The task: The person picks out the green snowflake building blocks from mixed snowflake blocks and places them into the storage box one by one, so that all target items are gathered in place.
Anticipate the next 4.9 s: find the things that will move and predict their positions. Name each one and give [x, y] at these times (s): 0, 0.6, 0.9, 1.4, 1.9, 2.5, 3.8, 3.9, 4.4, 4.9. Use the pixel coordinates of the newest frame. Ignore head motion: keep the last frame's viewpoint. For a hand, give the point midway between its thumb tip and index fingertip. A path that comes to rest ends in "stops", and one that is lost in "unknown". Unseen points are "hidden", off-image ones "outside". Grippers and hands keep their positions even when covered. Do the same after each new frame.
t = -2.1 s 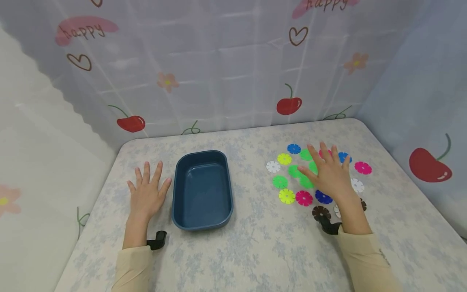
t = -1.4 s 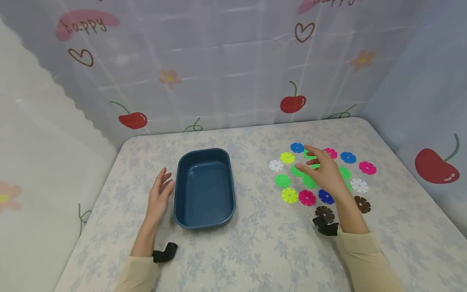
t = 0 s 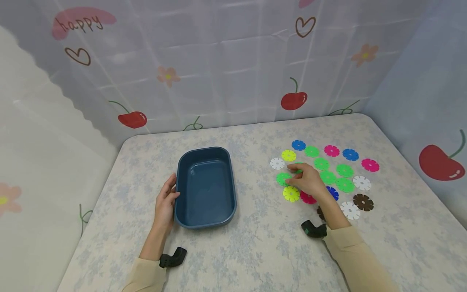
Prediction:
green snowflake block: [284, 179] [284, 178] [283, 179] [284, 177] [286, 173] [272, 155] [208, 151] [206, 152] [197, 159] [198, 166]
right hand: [289, 174] [287, 178] [287, 178] [287, 175] [292, 170] [278, 152] [214, 147] [212, 149] [204, 156] [204, 163]

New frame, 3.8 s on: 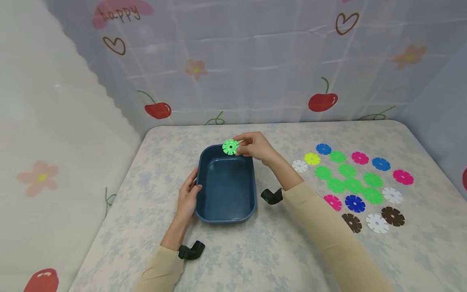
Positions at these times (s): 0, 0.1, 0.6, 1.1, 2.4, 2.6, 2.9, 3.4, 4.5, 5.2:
green snowflake block: [231, 147] [229, 148] [219, 154] [218, 161] [216, 165] stops
right hand: [237, 144] [234, 145] [226, 152] [224, 159] [223, 163] [223, 163] [219, 159] [248, 158] [381, 163] [380, 173]

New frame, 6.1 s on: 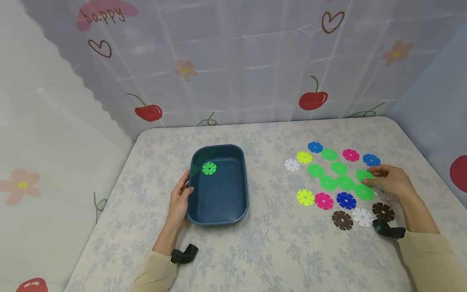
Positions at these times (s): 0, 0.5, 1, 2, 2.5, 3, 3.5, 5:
green snowflake block: [365, 176] [368, 176] [374, 174] [355, 159] [329, 152] [297, 143] [248, 147] [210, 178]
right hand: [368, 175] [374, 174] [378, 170] [361, 154] [335, 146] [303, 139] [253, 144] [215, 175]

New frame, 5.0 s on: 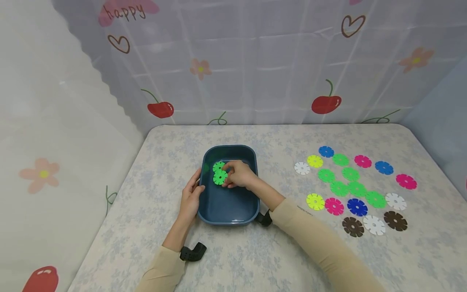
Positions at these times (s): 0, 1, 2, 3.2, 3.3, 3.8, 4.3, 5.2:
right hand: [225, 175] [226, 178] [224, 172] [359, 165] [361, 164] [362, 163] [355, 170] [355, 170]

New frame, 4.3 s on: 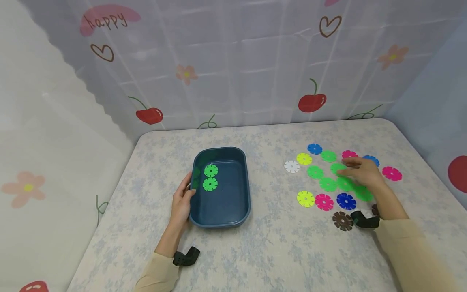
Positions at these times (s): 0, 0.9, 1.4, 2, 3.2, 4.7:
green snowflake block: [339, 169] [340, 167] [340, 165] [334, 159] [245, 162] [210, 194]
right hand: [342, 165] [343, 166] [346, 162] [339, 156] [252, 158] [216, 189]

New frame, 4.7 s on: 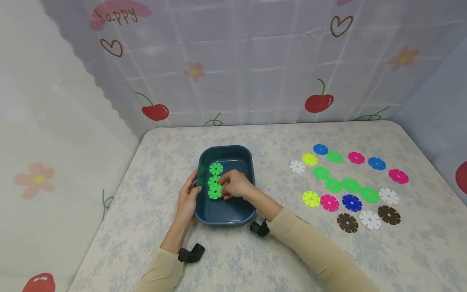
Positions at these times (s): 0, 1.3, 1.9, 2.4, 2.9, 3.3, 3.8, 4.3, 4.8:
right hand: [221, 187] [221, 192] [221, 194] [218, 185] [263, 167] [319, 143] [341, 142] [339, 152] [338, 157]

